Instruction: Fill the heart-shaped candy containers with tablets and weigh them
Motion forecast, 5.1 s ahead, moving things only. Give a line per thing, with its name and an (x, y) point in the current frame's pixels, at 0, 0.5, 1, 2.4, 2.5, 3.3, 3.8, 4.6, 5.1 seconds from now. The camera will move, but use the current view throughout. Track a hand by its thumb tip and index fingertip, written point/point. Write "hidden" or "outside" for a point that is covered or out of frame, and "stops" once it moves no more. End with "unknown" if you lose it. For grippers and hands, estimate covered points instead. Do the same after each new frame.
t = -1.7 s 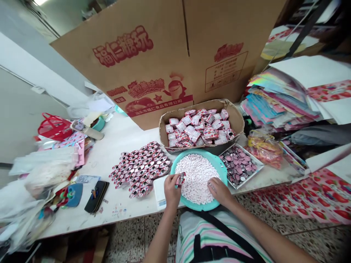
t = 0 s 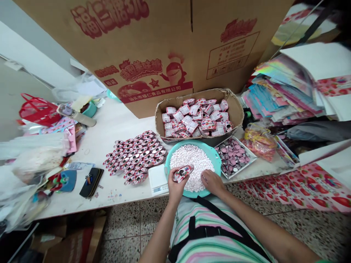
pink heart-shaped candy container: (183, 172) (167, 179) (150, 179) (156, 177) (156, 177) (156, 176) (157, 177) (128, 197) (120, 178)
left hand: (187, 175)/(180, 170) (171, 181)/(164, 176) (153, 181)/(146, 179) (145, 204)/(140, 199) (146, 204)/(140, 199) (152, 179)/(147, 170) (152, 184)/(147, 176) (124, 200)/(124, 194) (118, 179)/(119, 174)

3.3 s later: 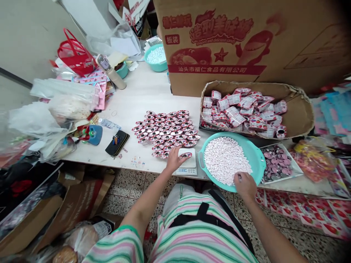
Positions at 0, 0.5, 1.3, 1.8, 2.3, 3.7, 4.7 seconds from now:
pink heart-shaped candy container: (186, 155) (185, 156) (154, 165) (145, 146) hidden hidden hidden
pink heart-shaped candy container: hidden hidden hidden hidden hidden (211, 126) (215, 157)
left hand: (187, 157)/(183, 147) (184, 161)/(180, 152) (154, 167)/(154, 161) (146, 146)/(147, 142) (168, 134)/(164, 128) (215, 128)/(206, 121) (218, 163)/(216, 153)
right hand: (237, 175)/(237, 175) (237, 175)/(237, 176) (237, 175)/(237, 175) (233, 175)/(233, 176) (236, 168)/(235, 170) (219, 153)/(222, 150) (240, 152)/(238, 157)

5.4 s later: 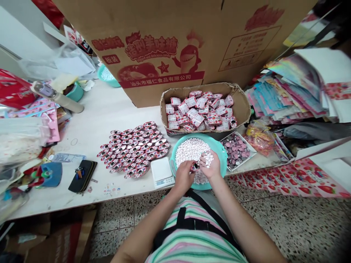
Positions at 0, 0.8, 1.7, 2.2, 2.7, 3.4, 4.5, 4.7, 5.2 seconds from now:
left hand: (192, 172)/(196, 162) (193, 175)/(199, 163) (196, 170)/(197, 160) (197, 171)/(196, 160) (198, 171)/(196, 160) (199, 170)/(198, 159) (193, 169)/(189, 159) (195, 171)/(194, 160) (199, 173)/(199, 162)
right hand: (209, 151)/(209, 154) (216, 150)/(214, 156) (205, 149)/(205, 155) (206, 147)/(202, 153) (208, 147)/(201, 155) (206, 149)/(205, 161) (213, 153)/(213, 156) (213, 150)/(213, 158) (210, 153)/(205, 168)

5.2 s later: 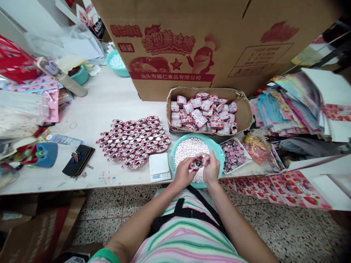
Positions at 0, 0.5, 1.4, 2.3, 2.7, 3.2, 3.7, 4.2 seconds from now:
left hand: (198, 170)/(199, 160) (198, 170)/(200, 160) (195, 167)/(191, 158) (190, 168)/(191, 159) (191, 170)/(193, 162) stops
right hand: (213, 152)/(205, 165) (214, 152)/(206, 167) (228, 145)/(221, 153) (199, 166)/(199, 167) (202, 161)/(200, 159) (197, 165)/(195, 162) stops

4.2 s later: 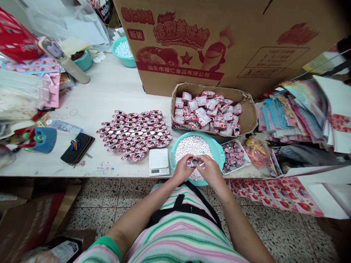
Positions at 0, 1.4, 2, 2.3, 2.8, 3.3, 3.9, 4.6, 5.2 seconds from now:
pink heart-shaped candy container: (195, 162) (110, 164) (114, 156) (114, 157) (114, 157) (118, 171) (154, 160) stops
left hand: (194, 167)/(195, 158) (109, 167)/(108, 161) (116, 158)/(112, 152) (116, 167)/(106, 162) (117, 159)/(110, 154) (119, 174)/(116, 168) (155, 165)/(150, 157) (148, 181)/(143, 173) (152, 169)/(148, 162)
right hand: (198, 164)/(194, 158) (195, 169)/(197, 167) (196, 173)/(198, 171) (196, 174)/(198, 173) (193, 172)/(194, 173) (196, 172)/(196, 173) (200, 173)/(200, 174) (200, 174)/(199, 176) (195, 177)/(196, 176)

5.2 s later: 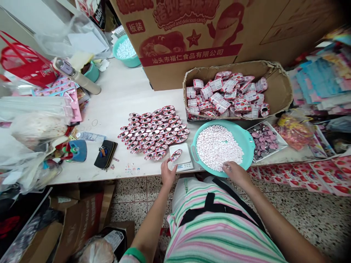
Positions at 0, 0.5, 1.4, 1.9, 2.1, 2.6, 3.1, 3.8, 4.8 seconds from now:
pink heart-shaped candy container: (175, 156) (187, 151) (173, 153) (177, 153) (177, 153) (177, 153) (177, 153) (177, 153) (176, 159)
left hand: (176, 165)/(170, 158) (188, 153)/(187, 144) (179, 154)/(173, 150) (176, 162)/(168, 155) (173, 171)/(165, 165) (171, 175)/(163, 170) (169, 176)/(162, 171) (166, 185)/(161, 181) (175, 166)/(174, 159)
right hand: (223, 167)/(223, 167) (228, 166)/(227, 165) (233, 165)/(231, 165) (229, 165)/(228, 165) (227, 165)/(226, 166) (217, 161)/(216, 161) (221, 157)/(219, 157) (177, 154)/(174, 154) (220, 166)/(219, 161)

